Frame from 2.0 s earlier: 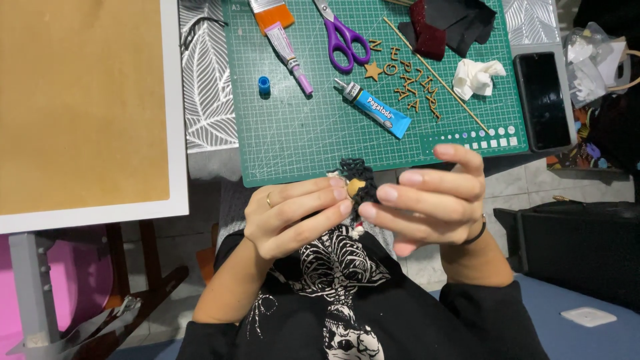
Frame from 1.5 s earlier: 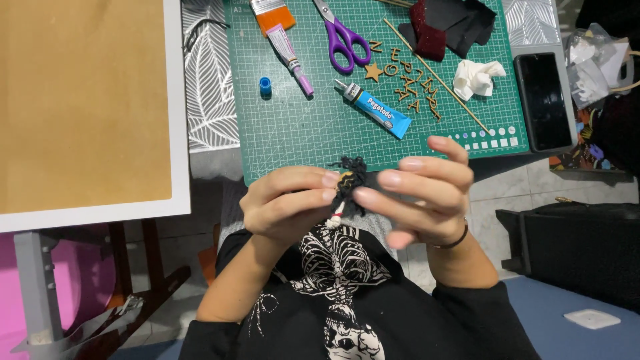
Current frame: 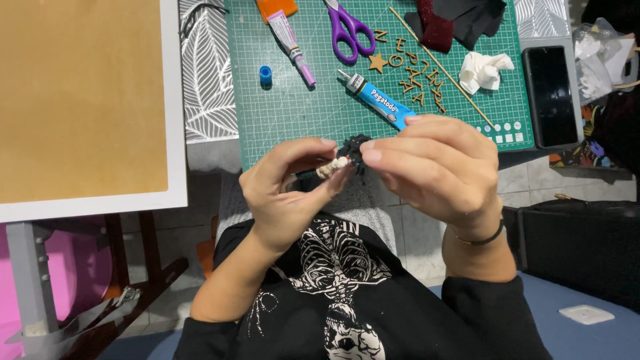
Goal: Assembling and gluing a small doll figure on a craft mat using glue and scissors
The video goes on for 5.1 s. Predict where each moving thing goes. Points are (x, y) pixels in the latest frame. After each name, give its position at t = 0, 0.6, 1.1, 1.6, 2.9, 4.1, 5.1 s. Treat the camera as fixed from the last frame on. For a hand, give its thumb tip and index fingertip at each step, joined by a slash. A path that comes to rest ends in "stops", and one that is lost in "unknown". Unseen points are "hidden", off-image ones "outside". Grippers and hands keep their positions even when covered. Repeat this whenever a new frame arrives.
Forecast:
small rope doll with black yarn hair: (343, 162) (342, 162) (344, 163) (345, 171) (331, 171) (339, 165) (342, 152)
left hand: (348, 167)/(330, 146) (348, 168)/(337, 143) (350, 169)/(339, 151) (347, 174)/(343, 158) (336, 177)/(331, 166) (331, 156)/(334, 140) (344, 158)/(339, 142)
right hand: (378, 163)/(373, 154) (379, 162)/(366, 156) (372, 159)/(367, 154) (375, 168)/(368, 163) (396, 195)/(355, 166) (349, 163)/(356, 136) (349, 151)/(376, 110)

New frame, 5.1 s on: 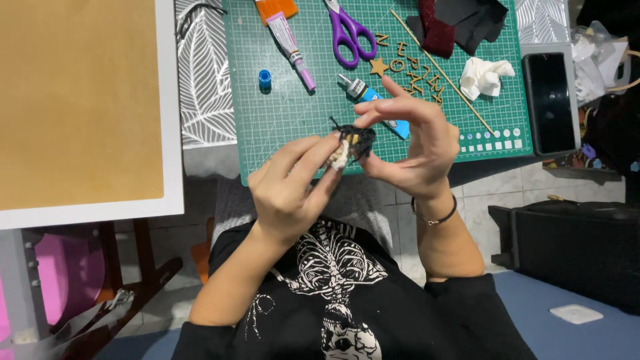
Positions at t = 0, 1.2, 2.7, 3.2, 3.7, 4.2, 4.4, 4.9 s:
small rope doll with black yarn hair: (343, 150) (316, 140) (309, 157) (320, 166) (324, 167) (326, 169) stops
blue Pegatodo glue tube: (378, 106) (380, 105) (450, 185) (421, 187) (435, 185) (438, 185) (439, 191) (438, 204)
left hand: (344, 156)/(340, 140) (322, 141)/(315, 134) (308, 154)/(301, 151) (307, 157)/(310, 162) (310, 161)/(316, 165) (314, 165)/(318, 168) (314, 165)/(319, 168) (308, 180)/(317, 170)
right hand: (349, 150)/(379, 108) (381, 128)/(390, 101) (503, 189)/(507, 171) (492, 215)/(493, 206) (513, 206)/(509, 197) (520, 206)/(519, 197) (529, 222)/(519, 202) (554, 246)/(514, 219)

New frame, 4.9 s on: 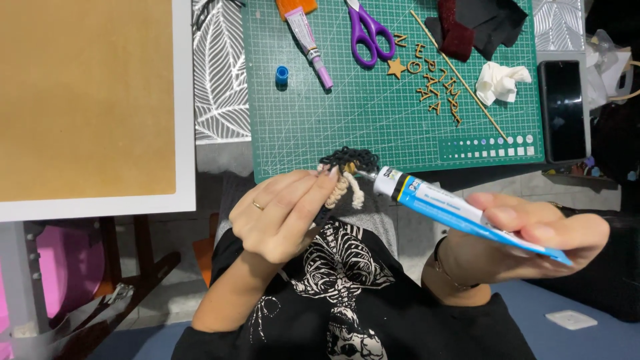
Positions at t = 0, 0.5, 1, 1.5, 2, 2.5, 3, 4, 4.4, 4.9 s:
small rope doll with black yarn hair: (343, 178) (341, 182) (342, 182) (342, 184) (342, 186) (341, 188) (347, 188) (324, 167) (320, 160) (323, 168)
blue Pegatodo glue tube: (455, 215) (473, 215) (471, 206) (472, 200) (470, 205) (463, 218) (468, 206) (462, 119) (402, 120) (403, 114)
left hand: (322, 185)/(332, 175) (341, 186)/(331, 175) (343, 190)/(333, 178) (344, 193)/(334, 179) (342, 191)/(335, 180) (342, 194)/(336, 183) (327, 187)/(338, 184) (340, 169)/(323, 166) (335, 165)/(324, 160) (338, 173)/(328, 164)
right hand: (569, 262)/(529, 233) (592, 265)/(552, 229) (561, 237)/(547, 223) (562, 241)/(548, 215) (564, 241)/(543, 222) (561, 255)/(540, 232) (560, 248)/(543, 223) (491, 126)/(503, 105) (425, 133)/(428, 104) (403, 166)/(413, 160)

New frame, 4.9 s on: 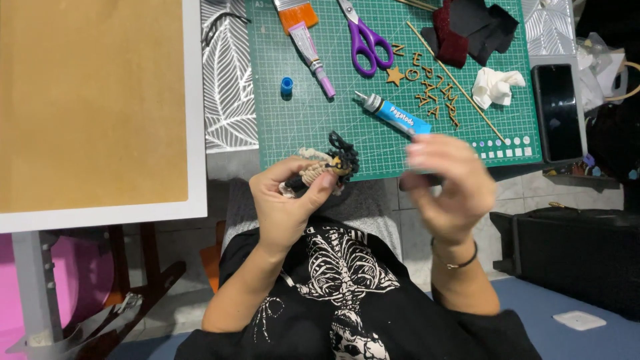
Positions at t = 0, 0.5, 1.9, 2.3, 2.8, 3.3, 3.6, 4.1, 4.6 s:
small rope doll with black yarn hair: (321, 170) (326, 185) (340, 191) (342, 191) (345, 190) (348, 191) (349, 194) (338, 189) (337, 183)
left hand: (335, 175)/(325, 167) (342, 192)/(332, 182) (354, 198)/(343, 189) (356, 198)/(347, 187) (357, 194)/(349, 185) (360, 197)/(352, 186) (358, 196)/(350, 188) (350, 197)/(342, 188) (349, 187)/(343, 187)
right hand: (398, 166)/(407, 160) (391, 191)/(363, 178) (395, 202)/(377, 189) (375, 209)/(371, 188) (369, 190)/(374, 181) (371, 190)/(372, 184) (371, 197)/(370, 188) (357, 214)/(366, 183) (365, 225)/(369, 168)

